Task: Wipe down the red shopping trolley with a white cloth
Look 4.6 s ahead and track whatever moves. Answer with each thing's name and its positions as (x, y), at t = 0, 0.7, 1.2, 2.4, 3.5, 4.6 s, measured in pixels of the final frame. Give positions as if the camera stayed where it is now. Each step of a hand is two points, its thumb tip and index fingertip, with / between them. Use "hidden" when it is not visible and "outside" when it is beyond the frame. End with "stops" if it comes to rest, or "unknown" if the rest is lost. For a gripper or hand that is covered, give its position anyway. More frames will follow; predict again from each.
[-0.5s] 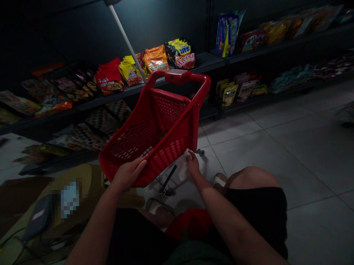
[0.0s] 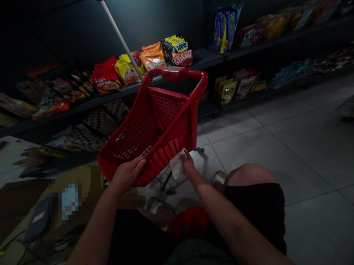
white cloth: (184, 161) (186, 159) (185, 156) (185, 151) (177, 144) (166, 146)
left hand: (143, 162)/(146, 161) (142, 164)/(145, 163) (143, 164)/(145, 163) (144, 162)/(146, 163) (148, 159)/(153, 159) (146, 160)/(154, 161)

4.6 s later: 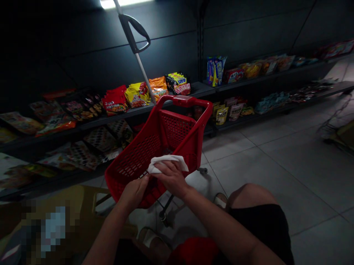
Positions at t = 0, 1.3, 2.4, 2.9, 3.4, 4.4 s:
white cloth: (168, 163) (205, 118) (183, 171) (182, 175) (182, 178) (201, 127)
left hand: (148, 176)/(155, 178) (149, 180)/(156, 172) (151, 178)/(156, 172) (148, 178)/(153, 172) (150, 176)/(154, 170) (151, 178)/(157, 171)
right hand: (159, 175)/(150, 173) (205, 128)/(204, 118) (184, 173)/(186, 168) unknown

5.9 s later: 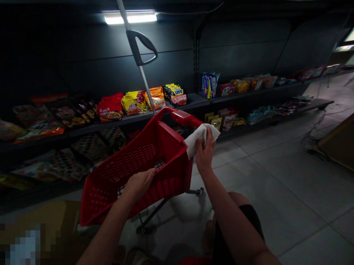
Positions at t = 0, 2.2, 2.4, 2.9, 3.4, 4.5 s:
red shopping trolley: (149, 166) (145, 166) (146, 167) (141, 170) (135, 173) hidden
white cloth: (199, 138) hidden hidden (184, 173) (177, 177) (168, 172)
left hand: (154, 171)/(155, 177) (151, 171)/(150, 178) (151, 172)/(150, 178) (149, 173)/(150, 179) (143, 178)/(144, 184) unknown

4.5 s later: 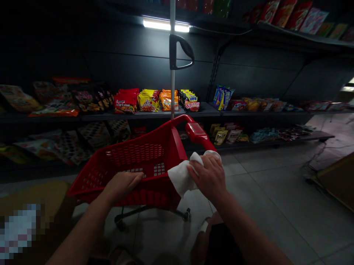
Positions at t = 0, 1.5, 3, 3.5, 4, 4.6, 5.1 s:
red shopping trolley: hidden (163, 169) (152, 162) (155, 172) (155, 174) (161, 167) (166, 165)
white cloth: (187, 173) (215, 140) (162, 189) (186, 150) (182, 152) (207, 140) (196, 136)
right hand: (191, 166)/(191, 162) (208, 139)/(205, 141) (160, 181)/(153, 183) (183, 158)/(179, 157) (180, 154)/(177, 154) (206, 153)/(202, 147) (199, 142)/(200, 146)

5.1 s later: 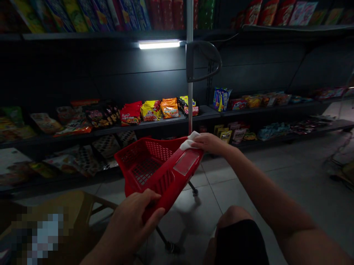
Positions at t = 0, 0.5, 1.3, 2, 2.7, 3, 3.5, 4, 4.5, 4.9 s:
red shopping trolley: (159, 169) (161, 170) (166, 169) (172, 162) (167, 162) (166, 162) (170, 160) (157, 165) (151, 170) (153, 168)
white cloth: (190, 141) (210, 147) (205, 157) (161, 183) (159, 198) (166, 200) (160, 209) (186, 160) (185, 167) (181, 170)
left hand: (158, 208)/(157, 202) (156, 205)/(153, 198) (138, 204)/(141, 198) (143, 183)/(150, 167) (147, 183)/(154, 165) (140, 185)/(149, 168) (137, 187)/(142, 193) (129, 192)/(134, 199) (100, 187)/(102, 200) (137, 176)/(133, 173)
right hand: (191, 145)/(195, 149) (209, 146)/(205, 143) (210, 156)/(200, 152) (169, 181)/(163, 176) (167, 185)/(163, 181) (177, 183)/(172, 180) (162, 203)/(160, 194) (192, 166)/(184, 160) (192, 168)/(186, 163) (185, 179)/(180, 168)

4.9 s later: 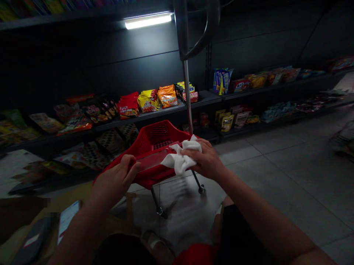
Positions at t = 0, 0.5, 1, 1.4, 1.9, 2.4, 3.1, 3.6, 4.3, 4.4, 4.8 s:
red shopping trolley: (155, 156) (155, 155) (150, 159) (144, 159) (142, 159) (140, 161) (138, 162) (139, 161) (147, 157) (147, 155) (148, 154)
white cloth: (183, 155) (186, 157) (174, 142) (165, 97) (160, 100) (155, 103) (168, 150) (182, 163) (181, 160) (181, 157) (173, 164)
left hand: (139, 164)/(136, 162) (119, 172)/(121, 168) (112, 171)/(118, 166) (129, 168)/(134, 168) (125, 170)/(130, 170) (126, 171)/(131, 169) (120, 170)/(125, 170) (117, 172)/(122, 171) (126, 168)/(126, 166) (142, 164)/(142, 164) (158, 168)/(151, 171)
right hand: (188, 164)/(181, 154) (191, 160)/(186, 153) (176, 138)/(173, 130) (171, 88)/(162, 97) unknown

